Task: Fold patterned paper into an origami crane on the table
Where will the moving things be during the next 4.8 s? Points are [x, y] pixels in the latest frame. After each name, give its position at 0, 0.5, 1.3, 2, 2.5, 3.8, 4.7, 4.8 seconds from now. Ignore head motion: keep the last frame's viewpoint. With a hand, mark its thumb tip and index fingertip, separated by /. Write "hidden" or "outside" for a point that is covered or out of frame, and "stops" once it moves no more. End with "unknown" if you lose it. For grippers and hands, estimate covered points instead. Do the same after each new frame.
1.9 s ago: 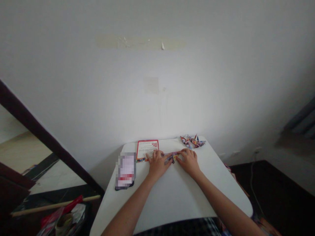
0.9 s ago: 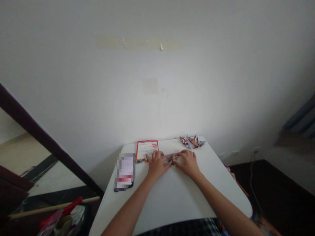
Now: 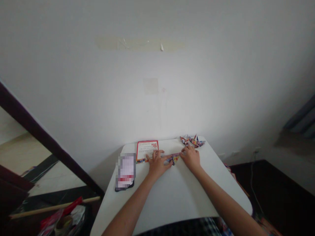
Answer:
right hand: [181, 153]/[183, 152] [184, 150]/[184, 152] [178, 157]/[180, 151] [175, 164]/[179, 152] [175, 163]/[178, 152] [175, 159]/[176, 159] [175, 158]/[174, 157] [175, 158]/[174, 156]

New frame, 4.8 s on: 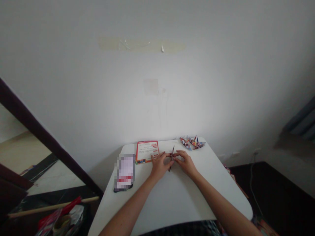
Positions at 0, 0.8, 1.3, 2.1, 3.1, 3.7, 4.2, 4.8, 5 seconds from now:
left hand: [171, 162]/[171, 157] [170, 161]/[170, 157] [169, 160]/[170, 154] [164, 161]/[167, 157] [169, 163]/[169, 156] [171, 164]/[170, 157] stops
right hand: [174, 158]/[173, 157] [175, 157]/[174, 155] [176, 157]/[175, 155] [179, 159]/[174, 157] [176, 162]/[173, 161] [174, 165]/[173, 160] [176, 162]/[173, 159] stops

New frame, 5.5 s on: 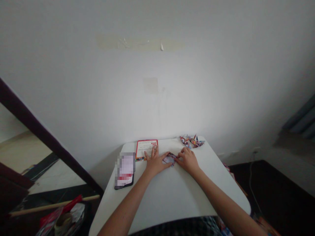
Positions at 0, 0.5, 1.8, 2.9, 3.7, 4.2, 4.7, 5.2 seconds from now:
left hand: [172, 164]/[169, 152] [172, 164]/[168, 152] [167, 163]/[167, 154] [161, 162]/[163, 156] [167, 161]/[168, 154] [164, 166]/[166, 159] [162, 165]/[164, 159] [167, 158]/[168, 153]
right hand: [175, 159]/[178, 158] [175, 158]/[176, 156] [175, 160]/[170, 159] stops

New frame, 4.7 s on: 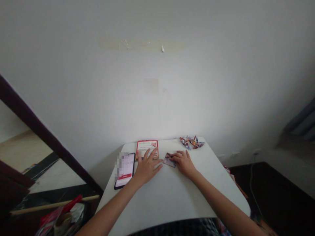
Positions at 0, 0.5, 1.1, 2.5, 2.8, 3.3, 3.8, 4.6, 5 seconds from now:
left hand: [162, 165]/[164, 160] [167, 158]/[168, 153] [164, 167]/[166, 162] [168, 164]/[167, 156] [168, 164]/[167, 156] [168, 166]/[167, 156] stops
right hand: [176, 161]/[169, 159] [176, 161]/[170, 159] [176, 162]/[170, 159] [178, 158]/[177, 158] [179, 158]/[177, 158] [179, 158]/[177, 158] [178, 158]/[175, 157] stops

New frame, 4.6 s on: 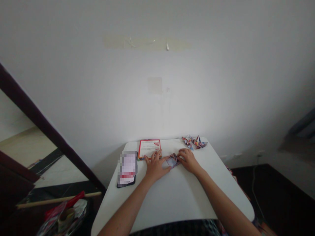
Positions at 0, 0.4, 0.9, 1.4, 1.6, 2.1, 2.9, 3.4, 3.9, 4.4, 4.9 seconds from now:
left hand: [170, 168]/[170, 156] [171, 168]/[169, 157] [171, 169]/[169, 158] [172, 166]/[168, 159] [173, 167]/[169, 159] [172, 168]/[170, 164] [172, 168]/[170, 163] [172, 167]/[172, 159] stops

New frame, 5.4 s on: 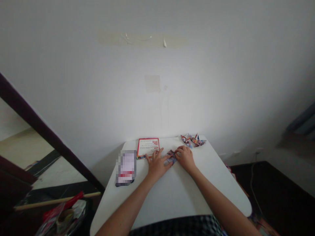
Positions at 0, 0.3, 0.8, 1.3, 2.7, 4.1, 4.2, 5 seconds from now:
right hand: [176, 154]/[175, 153] [175, 155]/[175, 153] [175, 158]/[175, 153] [174, 163]/[175, 152] [173, 164]/[175, 153] [176, 154]/[176, 153] stops

